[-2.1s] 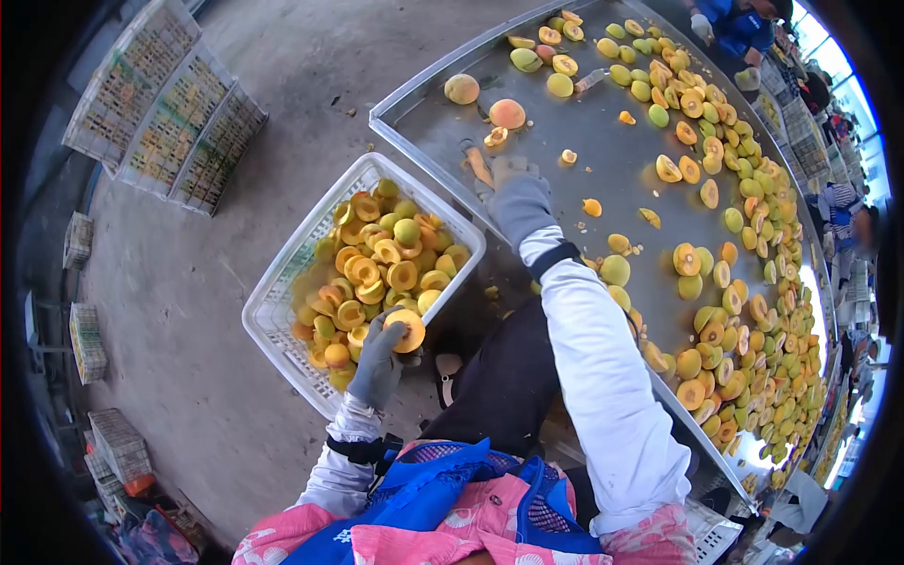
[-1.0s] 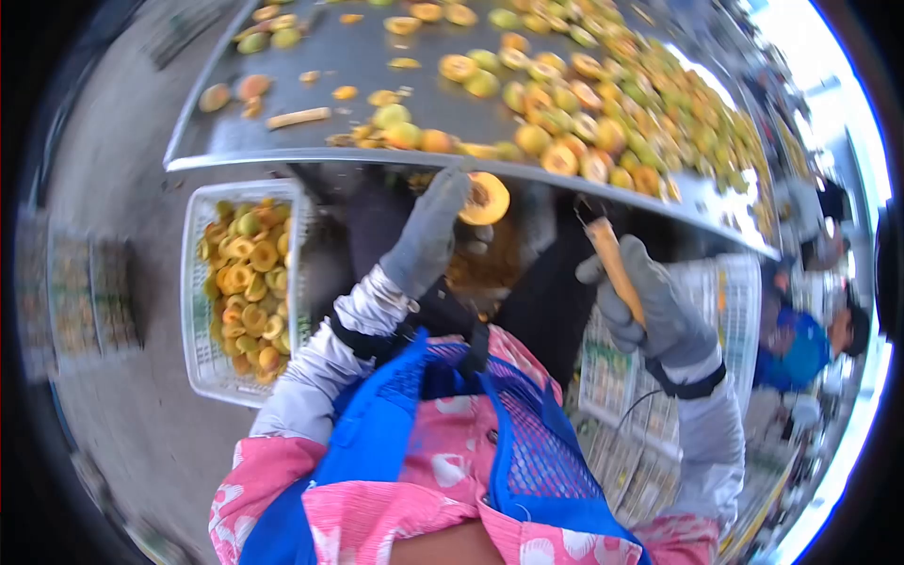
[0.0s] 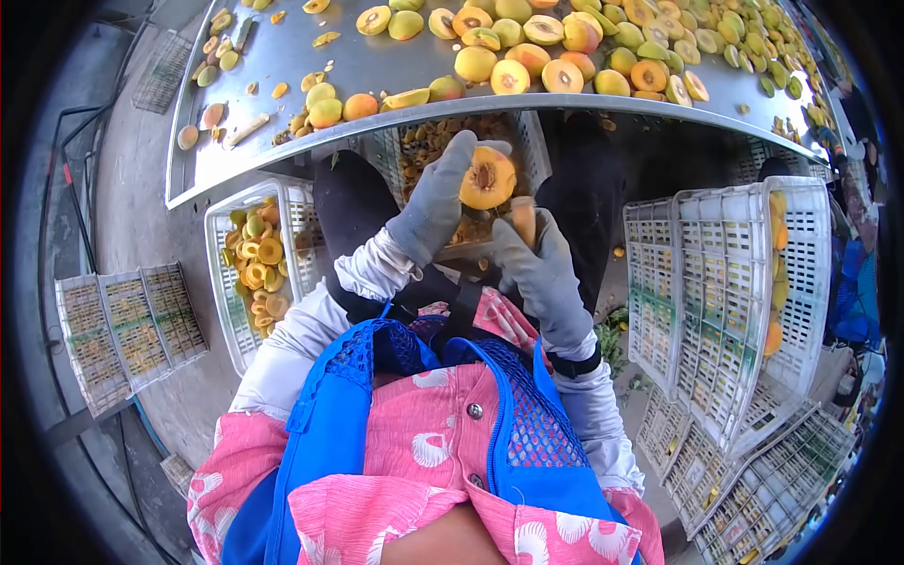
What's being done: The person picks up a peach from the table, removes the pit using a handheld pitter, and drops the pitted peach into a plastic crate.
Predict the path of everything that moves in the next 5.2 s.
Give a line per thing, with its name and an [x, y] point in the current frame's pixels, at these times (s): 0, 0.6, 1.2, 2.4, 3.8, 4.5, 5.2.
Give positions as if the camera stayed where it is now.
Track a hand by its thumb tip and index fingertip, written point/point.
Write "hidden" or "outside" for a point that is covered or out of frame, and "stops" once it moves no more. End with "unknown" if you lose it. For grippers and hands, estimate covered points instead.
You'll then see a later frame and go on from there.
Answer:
wooden-handled peach pitter: [523, 223] [496, 218] [472, 216] [452, 228] [423, 200] [478, 212] [472, 130]
yellow-orange peach half: [484, 178] [475, 186] [458, 186] [470, 189] [412, 164] [293, 178] hidden
yellow peach half: [373, 20] [373, 20] [373, 20] [373, 20] [373, 20] [373, 20] [394, 31]
left hand: [458, 132]/[503, 149] [446, 140]/[494, 159] [441, 135]/[483, 164] [463, 153]/[476, 178] [366, 132]/[421, 133] [304, 177]/[289, 165] [390, 28]/[375, 27]
right hand: [506, 222]/[504, 227] [476, 225]/[494, 221] [453, 232]/[475, 223] [440, 229]/[440, 258] [408, 214]/[419, 228] [464, 217]/[486, 218] [459, 140]/[464, 145]

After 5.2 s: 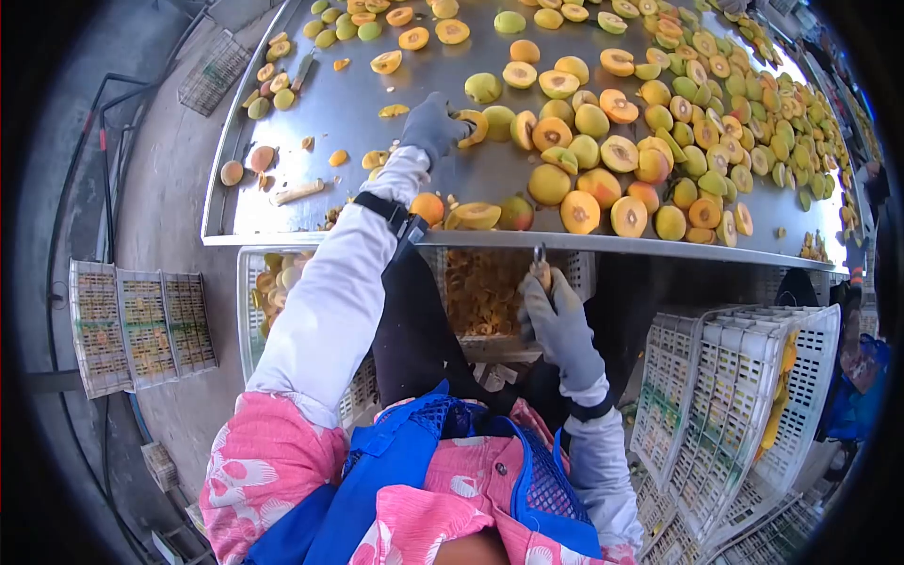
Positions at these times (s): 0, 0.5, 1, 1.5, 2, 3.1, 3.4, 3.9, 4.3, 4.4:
wooden-handled peach pitter: [541, 274] [479, 294] [459, 342] [456, 366] [466, 353] [541, 273] [501, 287] [473, 329] [468, 346] [466, 355]
yellow peach half: [470, 127] [469, 247] [453, 308] [477, 304] [481, 288] hidden hidden hidden hidden hidden
yellow-green peach half: [497, 123] [497, 123] [497, 123] [497, 123] [497, 123] [481, 148] [479, 255] [463, 293] [466, 304] [470, 305]
left hand: [467, 122]/[450, 114] [441, 222]/[469, 213] [425, 278]/[458, 264] [471, 282]/[497, 286] [471, 258]/[499, 275] [491, 150]/[485, 128] [453, 238]/[486, 227] [432, 272]/[470, 265] [448, 279]/[483, 267] [456, 282]/[487, 267]
right hand: [528, 285]/[531, 285] [456, 303]/[467, 297] [438, 348]/[451, 333] [464, 346]/[450, 388] [485, 335]/[469, 376] [523, 280]/[516, 288] [477, 297]/[485, 299] [452, 335]/[468, 331] [460, 341]/[452, 372] [464, 342]/[455, 381]

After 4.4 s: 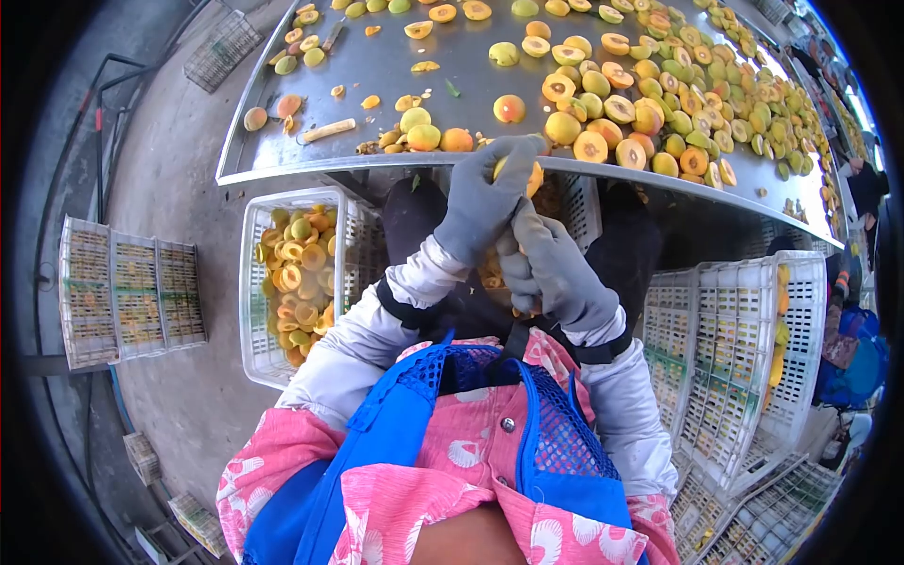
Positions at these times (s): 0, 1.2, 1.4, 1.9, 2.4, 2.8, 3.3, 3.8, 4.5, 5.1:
wooden-handled peach pitter: [523, 215] [551, 208] [576, 207] [538, 192] [536, 226] [534, 243] [523, 250] [556, 234] [585, 177] [561, 208]
red-blushed peach half: [508, 109] [508, 109] [522, 106] [524, 163] [540, 190] [535, 197] [509, 191] hidden hidden hidden
large orange peach half: [562, 129] [562, 129] [562, 129] [562, 129] [562, 129] [562, 129] [562, 129] [562, 129] [574, 135] [546, 185]
left hand: [518, 144]/[536, 144] [496, 122]/[489, 95] [529, 112]/[527, 91] [503, 124]/[541, 137] [521, 150]/[557, 164] [548, 165]/[557, 180] [486, 153]/[526, 173] [526, 143]/[523, 124] [556, 112]/[582, 114] [537, 145]/[567, 156]
right hand: [522, 199]/[510, 246] [547, 208]/[540, 238] [570, 204]/[562, 227] [525, 192]/[517, 209] [520, 227]/[512, 227] [532, 224]/[512, 267] [546, 225]/[519, 277] [564, 225]/[543, 261] [578, 176]/[561, 195] [548, 207]/[534, 223]

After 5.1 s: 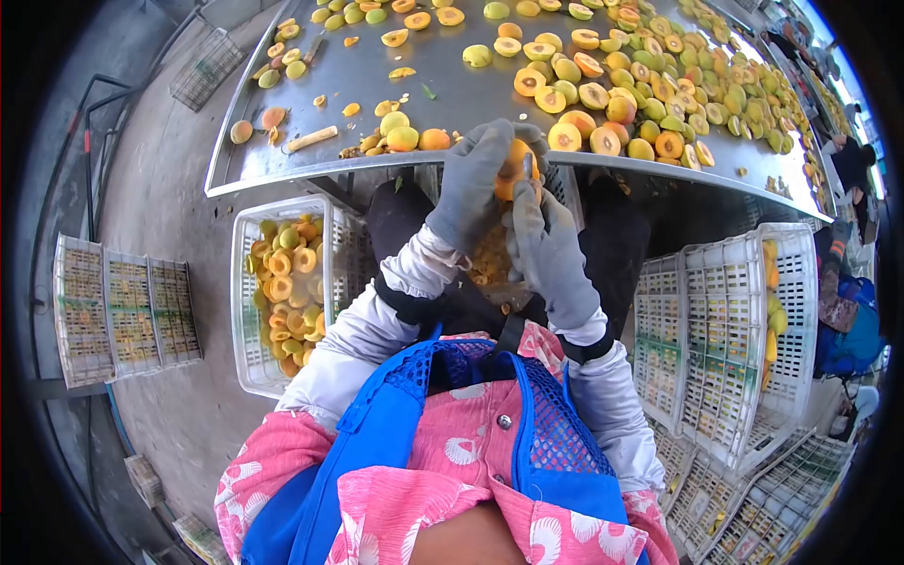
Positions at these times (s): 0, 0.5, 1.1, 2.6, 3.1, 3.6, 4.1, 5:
wooden-handled peach pitter: [533, 189] [517, 195] [415, 149] [461, 180] [489, 188] [498, 208] [490, 212] [489, 221]
large orange peach half: [516, 167] [509, 167] [386, 145] [441, 142] [478, 149] [499, 160] [500, 174] hidden
left hand: [503, 130]/[534, 140] [490, 127]/[515, 133] [371, 132]/[397, 125] [451, 111]/[461, 126] [487, 121]/[493, 140] [485, 117]/[520, 141] [479, 135]/[517, 153] [322, 352]/[307, 359]
right hand: [519, 188]/[508, 206] [498, 197]/[503, 197] [408, 150]/[418, 170] [451, 169]/[444, 211] [477, 169]/[468, 217] [503, 172]/[497, 221] [500, 187]/[489, 235] [485, 236]/[483, 244]

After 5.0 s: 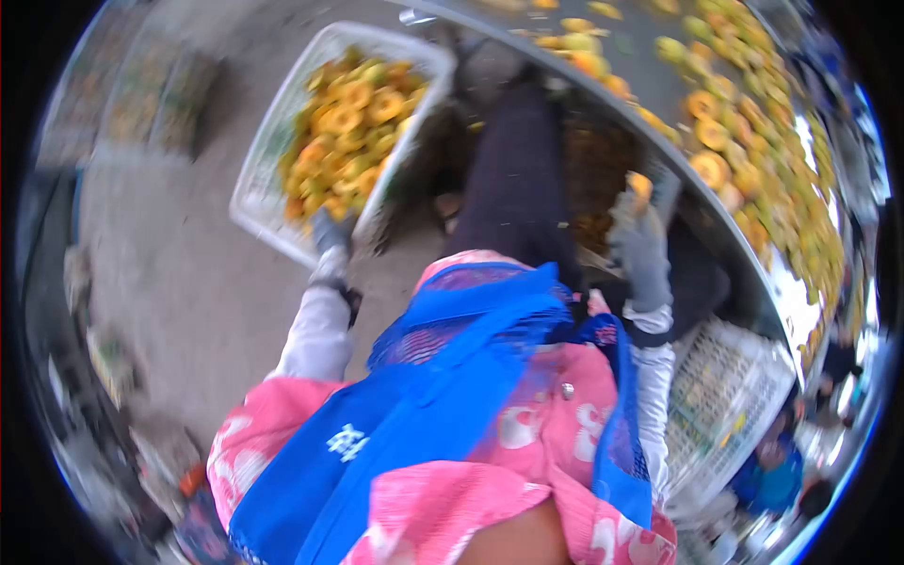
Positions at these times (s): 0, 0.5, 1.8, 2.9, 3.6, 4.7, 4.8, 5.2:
wooden-handled peach pitter: [638, 195] [641, 197] [699, 223] [691, 237] [679, 236] [724, 180] [722, 185] [726, 199]
yellow peach half: [654, 118] [654, 118] [700, 195] [691, 203] [540, 118] hidden hidden hidden
orange peach half: [702, 105] [702, 105] [702, 105] [702, 105] [702, 105] [725, 158] [721, 164] [735, 180]
left hand: [346, 210]/[323, 209] [557, 135]/[556, 124] [706, 219]/[720, 181] [714, 183]/[706, 203] [545, 89]/[549, 102] [727, 145]/[731, 141] [725, 165]/[736, 143] [754, 154]/[751, 171]
right hand: [627, 204]/[617, 209] [636, 198]/[641, 210] [695, 222]/[679, 228] [696, 228]/[666, 249] [695, 224]/[670, 244] [724, 175]/[699, 187] [720, 181]/[699, 192] [722, 195]/[707, 199]

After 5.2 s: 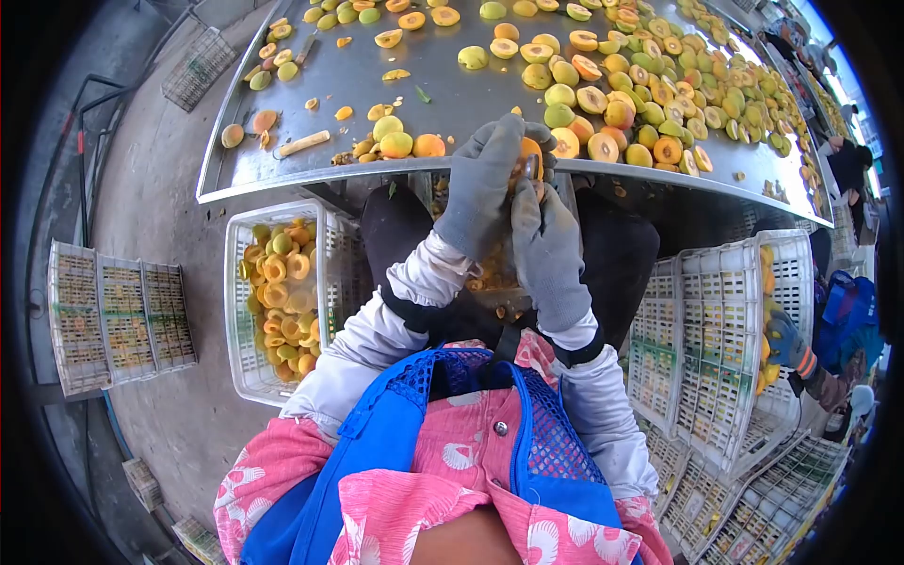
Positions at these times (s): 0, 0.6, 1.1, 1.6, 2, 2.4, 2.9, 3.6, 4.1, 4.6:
wooden-handled peach pitter: [534, 185] [533, 200] [525, 211] [522, 227] [515, 224] [512, 223] [520, 215] [583, 177] [545, 192] [539, 218]
orange peach half: [527, 160] [534, 172] [533, 185] [543, 180] [532, 186] [525, 183] hidden hidden hidden hidden
green-skinned peach half: [558, 116] [558, 116] [558, 116] [558, 116] [558, 116] [558, 116] [558, 116] [568, 108] [539, 170] [549, 198]
left hand: [512, 123]/[541, 133] [527, 134]/[547, 153] [540, 152]/[548, 172] [545, 144]/[559, 174] [537, 146]/[555, 186] [513, 142]/[542, 174] [342, 184]/[336, 174] [561, 119]/[562, 107] [534, 157]/[544, 140] [565, 176]/[578, 177]
right hand: [519, 189]/[519, 199] [517, 196]/[505, 228] [524, 193]/[509, 244] [532, 192]/[520, 247] [526, 197]/[511, 240] [525, 198]/[509, 243] [522, 208]/[508, 243] [576, 176]/[562, 200] [532, 196]/[528, 203] [527, 211]/[518, 235]

